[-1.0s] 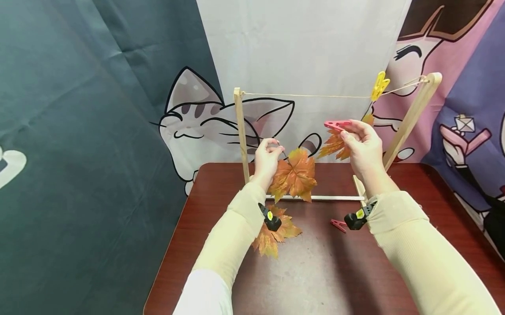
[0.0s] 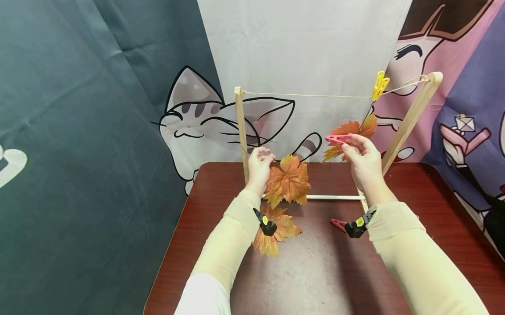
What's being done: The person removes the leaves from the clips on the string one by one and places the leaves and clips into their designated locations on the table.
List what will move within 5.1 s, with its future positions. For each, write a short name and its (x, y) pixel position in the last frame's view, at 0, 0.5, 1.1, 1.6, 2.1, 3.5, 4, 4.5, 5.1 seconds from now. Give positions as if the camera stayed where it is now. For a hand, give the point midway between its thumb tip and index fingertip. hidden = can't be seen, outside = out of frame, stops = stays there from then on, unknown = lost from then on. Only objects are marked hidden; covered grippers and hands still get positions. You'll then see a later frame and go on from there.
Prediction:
orange maple leaf: (288, 182) (284, 187) (281, 194) (281, 199) (276, 206) (267, 225) stops
red clothespin: (339, 139) (338, 147) (337, 154) (336, 164) (335, 171) (340, 194) (340, 203) (342, 211) (343, 222)
left hand: (271, 153) (267, 159) (264, 167) (262, 175) (253, 183) (238, 206) (235, 211) stops
right hand: (346, 140) (347, 148) (345, 155) (344, 165) (341, 172) (347, 196) (346, 205) (349, 214) (351, 223)

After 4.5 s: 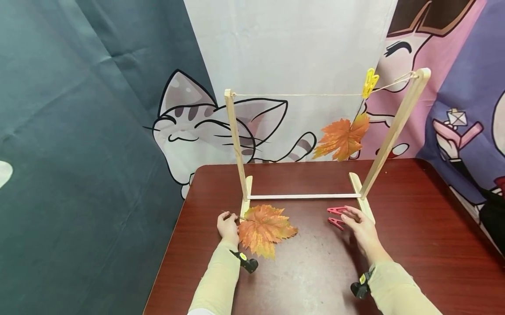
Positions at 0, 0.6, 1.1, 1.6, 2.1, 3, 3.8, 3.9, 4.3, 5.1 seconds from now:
orange maple leaf: (264, 227) (266, 227) (273, 230) stops
red clothespin: (338, 210) (339, 220) (340, 227) (341, 232) stops
right hand: (345, 212) (348, 222) (348, 228) (347, 233) (349, 236) (349, 237) (349, 233) (350, 233) (353, 229) (359, 216)

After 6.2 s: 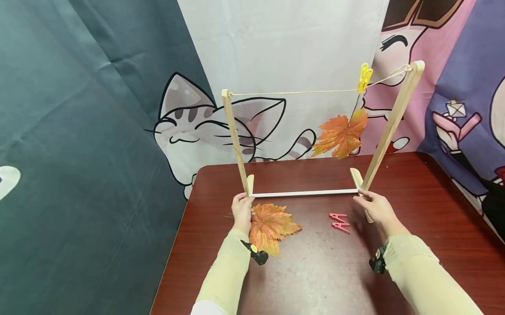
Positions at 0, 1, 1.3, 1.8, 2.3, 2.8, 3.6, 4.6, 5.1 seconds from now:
left hand: (250, 196) (260, 184) (261, 180) (268, 168) (275, 159) (282, 156) (293, 138) (324, 123) (344, 121)
right hand: (358, 194) (362, 178) (362, 175) (364, 162) (365, 152) (367, 142) (373, 122) (382, 89) (381, 76)

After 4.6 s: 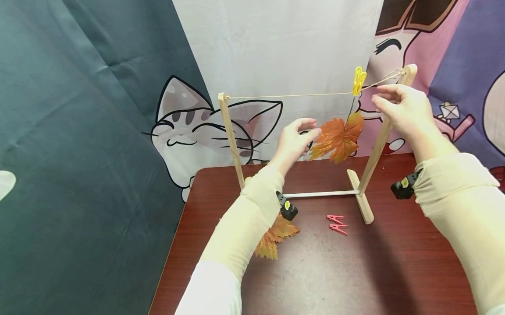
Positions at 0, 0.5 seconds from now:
left hand: (320, 125) (340, 123)
right hand: (376, 92) (375, 80)

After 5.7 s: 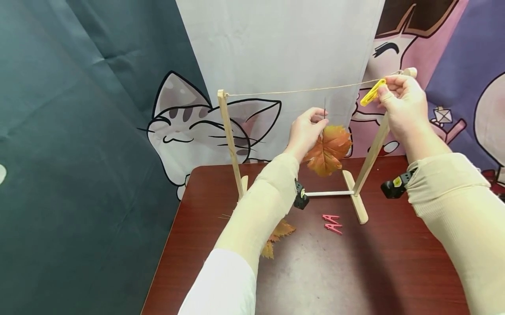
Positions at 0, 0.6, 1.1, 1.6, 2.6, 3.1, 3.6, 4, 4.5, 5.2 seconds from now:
orange maple leaf: (327, 150) (322, 150) (320, 154) (308, 159) (295, 170) (291, 175) (288, 178) (287, 180) (279, 189) (272, 195)
yellow clothespin: (372, 93) (366, 107) (362, 119) (352, 134) (346, 148) (344, 155) (343, 157) (341, 160) (338, 164) (339, 167)
left hand: (329, 116) (320, 116) (313, 120) (301, 128) (285, 140) (282, 145) (279, 148) (276, 151) (266, 161) (257, 167)
right hand: (383, 82) (375, 99) (370, 111) (358, 129) (352, 141) (349, 148) (349, 153) (348, 158) (346, 162) (348, 166)

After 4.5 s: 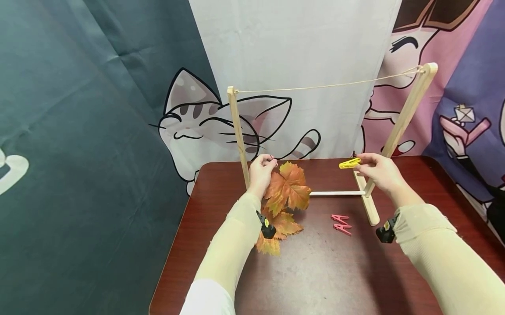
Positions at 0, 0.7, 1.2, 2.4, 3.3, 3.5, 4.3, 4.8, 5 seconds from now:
orange maple leaf: (288, 187) (281, 193) (277, 192) (265, 209) (264, 222) (264, 224) (267, 227) stops
yellow clothespin: (350, 164) (351, 167) (350, 168) (345, 184) (346, 196) (345, 200) (344, 212) (344, 224) (343, 227)
left hand: (275, 159) (265, 165) (259, 166) (239, 187) (237, 203) (235, 206) (235, 214) stops
right hand: (358, 161) (360, 166) (359, 167) (354, 183) (354, 198) (353, 201) (352, 215) (351, 226) (351, 230)

